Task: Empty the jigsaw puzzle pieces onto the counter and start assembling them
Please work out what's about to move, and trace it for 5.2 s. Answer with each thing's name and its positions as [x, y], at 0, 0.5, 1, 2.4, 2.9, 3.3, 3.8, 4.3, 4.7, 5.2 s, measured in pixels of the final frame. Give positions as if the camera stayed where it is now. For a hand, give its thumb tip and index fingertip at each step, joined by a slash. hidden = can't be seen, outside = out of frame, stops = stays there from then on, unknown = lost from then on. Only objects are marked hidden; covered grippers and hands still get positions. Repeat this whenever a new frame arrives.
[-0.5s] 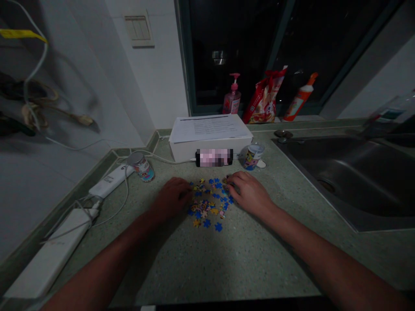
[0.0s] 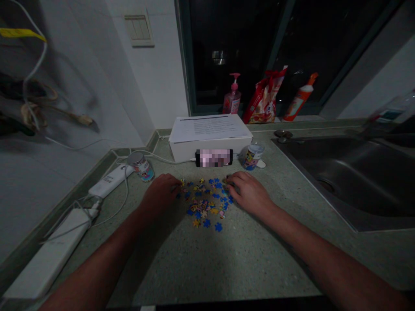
left hand: [178, 187]/[181, 187] [200, 209]/[201, 206] [197, 202]/[202, 197] [182, 183]/[185, 183] [179, 180]/[182, 180] [179, 181]/[182, 180] [200, 208]/[202, 204] [200, 210]/[203, 208] [199, 210]/[203, 209] [194, 208]/[196, 208]
right hand: [229, 185]/[225, 184] [224, 190]/[220, 189] [208, 204]/[202, 196] [206, 191]/[206, 189] [210, 189]/[208, 190] [215, 192]/[212, 192] [219, 196]/[216, 196] [206, 210]/[204, 201] [207, 208]/[204, 202] [217, 202]/[211, 197]

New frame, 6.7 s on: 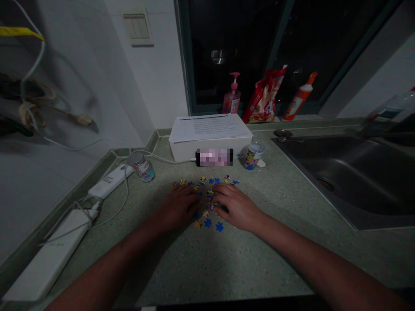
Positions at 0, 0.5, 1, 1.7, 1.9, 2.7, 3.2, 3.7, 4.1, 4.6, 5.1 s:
left hand: [197, 204]/[201, 204] [203, 206]/[205, 205] [200, 205]/[205, 204] [198, 202]/[201, 204] [201, 205]/[204, 207] [205, 208]/[209, 206] [203, 205]/[206, 205] [199, 202]/[204, 201] [193, 194]/[200, 191] [190, 195]/[191, 194] [193, 200]/[194, 201]
right hand: [215, 208]/[211, 204] [215, 207]/[211, 203] [217, 205]/[214, 203] [213, 208]/[212, 205] [214, 207]/[212, 205] [218, 201]/[215, 203] [214, 213]/[213, 209] [214, 211]/[213, 209] [215, 206]/[214, 209] [207, 215]/[203, 212] [208, 210]/[206, 211]

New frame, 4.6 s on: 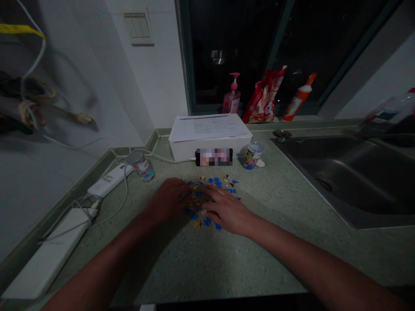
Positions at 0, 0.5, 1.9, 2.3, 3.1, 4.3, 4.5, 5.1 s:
left hand: [189, 194]/[191, 194] [192, 199]/[193, 201] [185, 199]/[185, 200] [190, 203]/[188, 206] [200, 199]/[200, 206] [196, 200]/[197, 201] [195, 201]/[197, 205] [194, 205]/[196, 211]
right hand: [207, 214]/[202, 211] [207, 209]/[205, 210] [225, 187]/[220, 187] [224, 188]/[219, 188] [209, 205]/[206, 202] [213, 190]/[211, 185] [221, 185]/[218, 182] [237, 178]/[231, 178]

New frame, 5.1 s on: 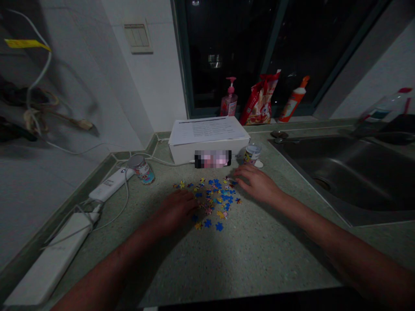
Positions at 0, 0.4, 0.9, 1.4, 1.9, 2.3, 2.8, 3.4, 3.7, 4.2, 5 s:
left hand: [195, 207]/[197, 213] [194, 208]/[196, 212] [182, 191]/[183, 193] [179, 188]/[181, 185] [173, 187]/[178, 187] [173, 187]/[179, 178] [175, 192]/[185, 184] [185, 202]/[187, 200] [184, 215]/[189, 209] [183, 207]/[189, 201] [190, 210]/[189, 210]
right hand: [236, 179]/[230, 179] [240, 182]/[235, 182] [238, 186]/[232, 186] stops

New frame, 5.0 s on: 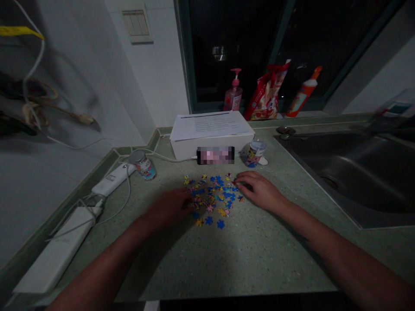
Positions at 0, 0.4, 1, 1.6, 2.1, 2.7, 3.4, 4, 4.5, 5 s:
yellow and orange puzzle piece: hidden hidden hidden hidden hidden hidden [213, 209] [171, 185] [167, 190] hidden
left hand: [191, 206]/[191, 206] [191, 206]/[189, 207] [190, 210]/[192, 212] [181, 188]/[181, 190] [192, 194]/[192, 195] [199, 204]/[202, 205] [213, 219]/[215, 217] [171, 186]/[173, 187] [164, 188]/[166, 190] [187, 184]/[195, 180]
right hand: [239, 185]/[233, 184] [239, 185]/[233, 184] [239, 185]/[233, 184] [221, 219]/[225, 212] [220, 219]/[220, 211] [222, 212]/[219, 210] [219, 215]/[217, 216] [228, 198]/[221, 196] [231, 194]/[225, 192] [230, 194]/[225, 192]

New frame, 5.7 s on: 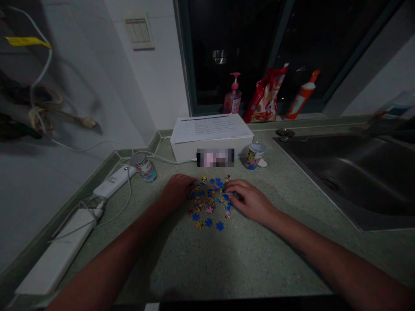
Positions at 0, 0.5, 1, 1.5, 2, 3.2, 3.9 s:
dark blue patterned puzzle piece: [194, 183] [187, 180] [168, 184] hidden hidden [167, 186] [167, 186]
yellow puzzle piece: hidden hidden hidden hidden hidden [202, 196] [218, 211]
left hand: [192, 187]/[196, 182] [184, 179]/[190, 177] [168, 180]/[172, 176] [179, 184]/[183, 185] [185, 187]/[187, 186] [198, 197]/[200, 194] [215, 209]/[213, 210]
right hand: [231, 195]/[225, 194] [231, 196]/[226, 194] [231, 195]/[226, 194] [231, 195]/[225, 193] [231, 195]/[225, 194] [231, 195]/[225, 194] [218, 210]/[219, 213]

